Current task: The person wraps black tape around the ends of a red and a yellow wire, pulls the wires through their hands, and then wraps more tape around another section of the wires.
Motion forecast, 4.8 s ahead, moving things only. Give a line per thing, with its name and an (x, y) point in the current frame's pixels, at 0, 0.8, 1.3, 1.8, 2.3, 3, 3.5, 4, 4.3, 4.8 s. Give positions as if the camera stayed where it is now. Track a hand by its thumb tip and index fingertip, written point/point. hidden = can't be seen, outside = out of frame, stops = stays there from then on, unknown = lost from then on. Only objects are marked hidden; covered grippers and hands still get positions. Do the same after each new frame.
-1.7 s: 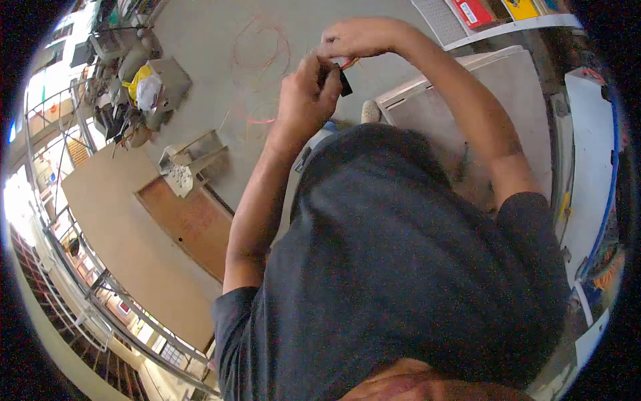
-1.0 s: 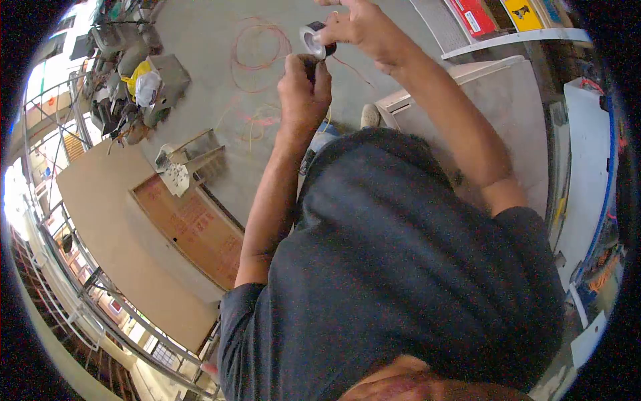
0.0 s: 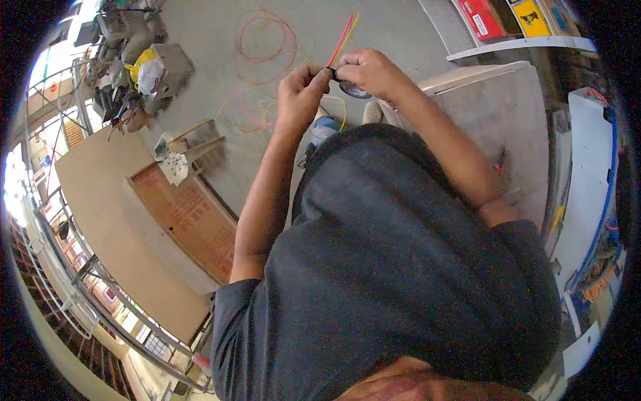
black electrical tape roll: (355, 87) (349, 74) (345, 76) (358, 77) (371, 81) (331, 62) (335, 69) (323, 57) (344, 65) (348, 71)
red and yellow wire pair: (335, 58) (354, 51) (355, 57) (370, 67) (267, 115) (258, 127) (320, 46) (257, 104) (262, 106) (263, 105)
left hand: (326, 72)/(328, 76) (339, 67)/(339, 56) (332, 73)/(333, 68) (351, 77)/(353, 74) (357, 81)/(359, 75) (322, 72)/(323, 78) (321, 56)/(310, 62) (332, 62)/(319, 59) (335, 69)/(326, 59) (340, 74)/(332, 64)
right hand: (337, 73)/(339, 76) (340, 68)/(338, 62) (385, 60)/(385, 49) (353, 57)/(370, 52) (356, 76)/(359, 71) (314, 50)/(319, 37) (346, 71)/(334, 51) (301, 44)/(318, 38) (314, 64)/(334, 65) (324, 66)/(335, 61)

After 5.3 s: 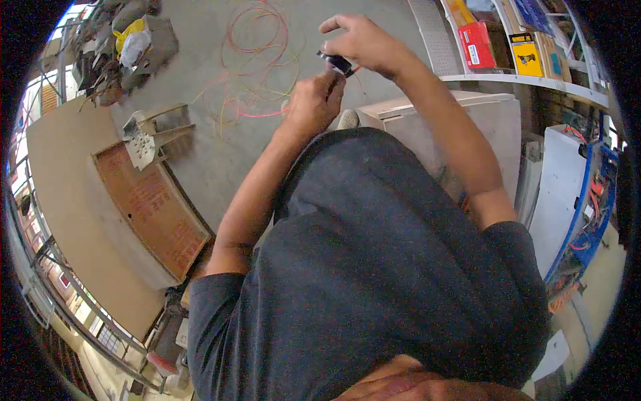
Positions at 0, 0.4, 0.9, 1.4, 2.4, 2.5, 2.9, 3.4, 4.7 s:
black electrical tape roll: (337, 62) (350, 79) (340, 58) (338, 66) (336, 100) (337, 100) (338, 109) hidden (445, 137)
red and yellow wire pair: (263, 114) (344, 53) (252, 90) (335, 44) (334, 55) (338, 56) (336, 56) (315, 23) (358, 12)
left hand: (341, 84)/(337, 81) (336, 64)/(327, 71) (346, 71)/(339, 62) (316, 58)/(316, 66) (329, 81)/(332, 61) (330, 76)/(328, 62) (322, 56)/(313, 70) (296, 24)/(310, 31) (324, 22)/(327, 4)
right hand: (327, 51)/(325, 34) (361, 78)/(353, 60) (331, 46)/(333, 26) (338, 63)/(337, 47) (326, 89)/(325, 92) (326, 90)/(326, 93) (323, 113)/(317, 110) (437, 120)/(442, 114) (389, 19)/(389, 31)

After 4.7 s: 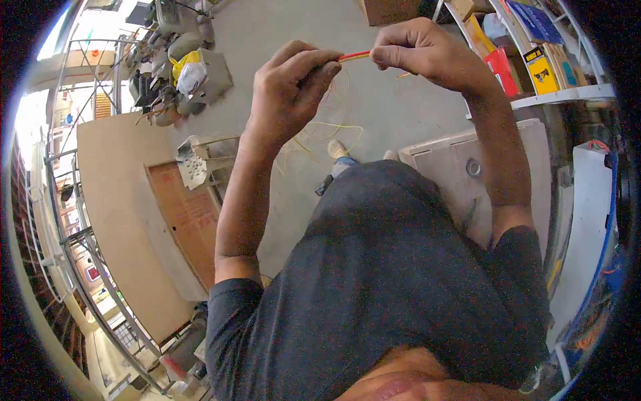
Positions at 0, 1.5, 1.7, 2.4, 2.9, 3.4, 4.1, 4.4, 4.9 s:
red and yellow wire pair: (356, 56) (321, 50) (292, 67) (153, 167) (227, 116) (236, 112) (265, 94) (289, 94) (275, 98)
left hand: (333, 67)/(334, 53) (268, 94)/(274, 107) (200, 143)/(211, 152) (137, 375)/(134, 377) (173, 225)/(170, 220) (227, 142)/(236, 135) (205, 165)/(221, 170) (240, 174)/(248, 181) (214, 185)/(219, 189)
right hand: (375, 58)/(383, 68) (386, 17)/(388, 22) outside outside (258, 10)/(261, 8) (241, 84)/(253, 81) outside outside outside/(378, 2)

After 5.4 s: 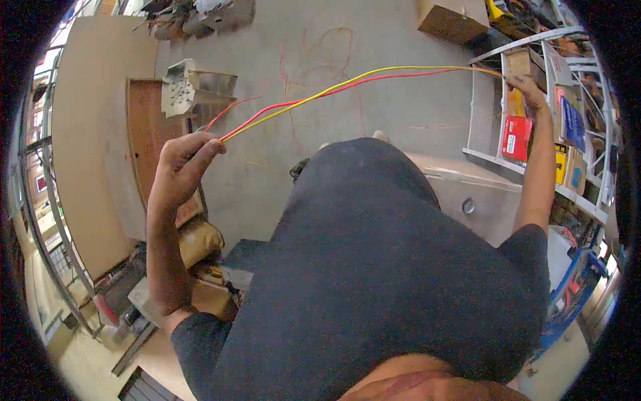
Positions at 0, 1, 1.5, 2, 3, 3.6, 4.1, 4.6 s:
black electrical tape roll: (468, 206) (468, 206) (468, 206) (468, 206) (468, 206) (466, 204) (445, 157) (441, 141)
red and yellow wire pair: (351, 82) (282, 107) (291, 90) (268, 69) (428, 91) (458, 112) (450, 125) (446, 122)
left hand: (216, 141)/(216, 147) (249, 115)/(249, 122) (179, 65)/(187, 51) (183, 33)/(187, 27) (405, 97)/(397, 100) (443, 118)/(437, 117) (434, 131)/(438, 127) (428, 125)/(430, 122)
right hand: (509, 79)/(506, 82) (318, 106)/(302, 99) (280, 28)/(277, 37) (235, 9)/(242, 15) (459, 101)/(452, 95) (458, 208)/(467, 205) (448, 175)/(444, 162) (448, 158)/(443, 149)

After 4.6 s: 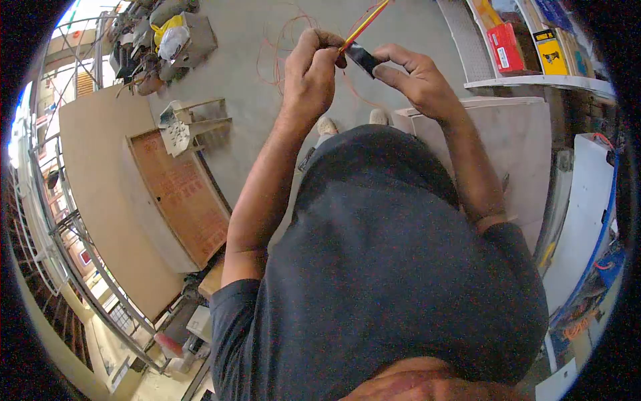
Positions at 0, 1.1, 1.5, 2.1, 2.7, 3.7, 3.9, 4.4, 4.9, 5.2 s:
black electrical tape roll: (362, 59) (375, 61) (382, 78) (376, 49) (352, 39) (358, 53) (367, 43) (358, 37) (333, 15) (344, 38)
red and yellow wire pair: (353, 37) (383, 43) (400, 63) (395, 63) (347, 58) (357, 19) (365, 27) (305, 37) (336, 38) (342, 11)
left hand: (331, 51)/(337, 47) (368, 48)/(360, 49) (386, 68)/(378, 64) (385, 74)/(378, 68) (352, 56)/(339, 54) (341, 33)/(337, 35) (352, 38)/(341, 36) (358, 53)/(351, 46) (337, 44)/(332, 42) (318, 31)/(321, 43)
right hand: (378, 72)/(371, 67) (381, 19)/(377, 9) (354, 59)/(356, 49) (356, 42)/(349, 31) (355, 39)/(353, 15) (371, 64)/(365, 56) (380, 53)/(376, 41) (336, 31)/(347, 22) (327, 6)/outside (354, 38)/(352, 19)

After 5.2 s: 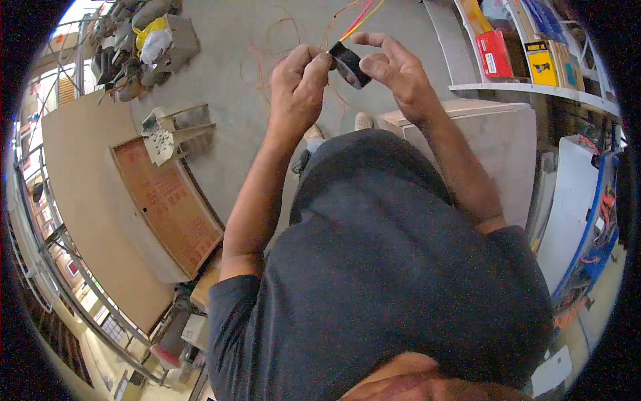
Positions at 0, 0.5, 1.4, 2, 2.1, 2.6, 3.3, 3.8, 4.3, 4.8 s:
black electrical tape roll: (350, 65) (338, 53) (335, 81) (329, 65) (320, 56) (343, 75) (343, 89) (349, 78) (441, 105) (447, 133)
red and yellow wire pair: (348, 34) (361, 65) (337, 56) (273, 85) (270, 91) (342, 48) (340, 61) (344, 39) (294, 7) outside
left hand: (322, 55)/(323, 67) (344, 80)/(328, 83) (324, 68)/(315, 82) (342, 85)/(334, 82) (333, 82)/(328, 82) (334, 70)/(326, 87) (333, 72)/(325, 76) (339, 44)/(340, 52) (291, 19)/(279, 19) outside
right hand: (361, 66)/(356, 41) (382, 49)/(383, 37) (360, 82)/(351, 61) (317, 63)/(313, 38) (313, 55)/(309, 30) (342, 83)/(338, 71) (341, 83)/(339, 86) (339, 61)/(332, 61) (433, 105)/(440, 106) (439, 138)/(453, 124)

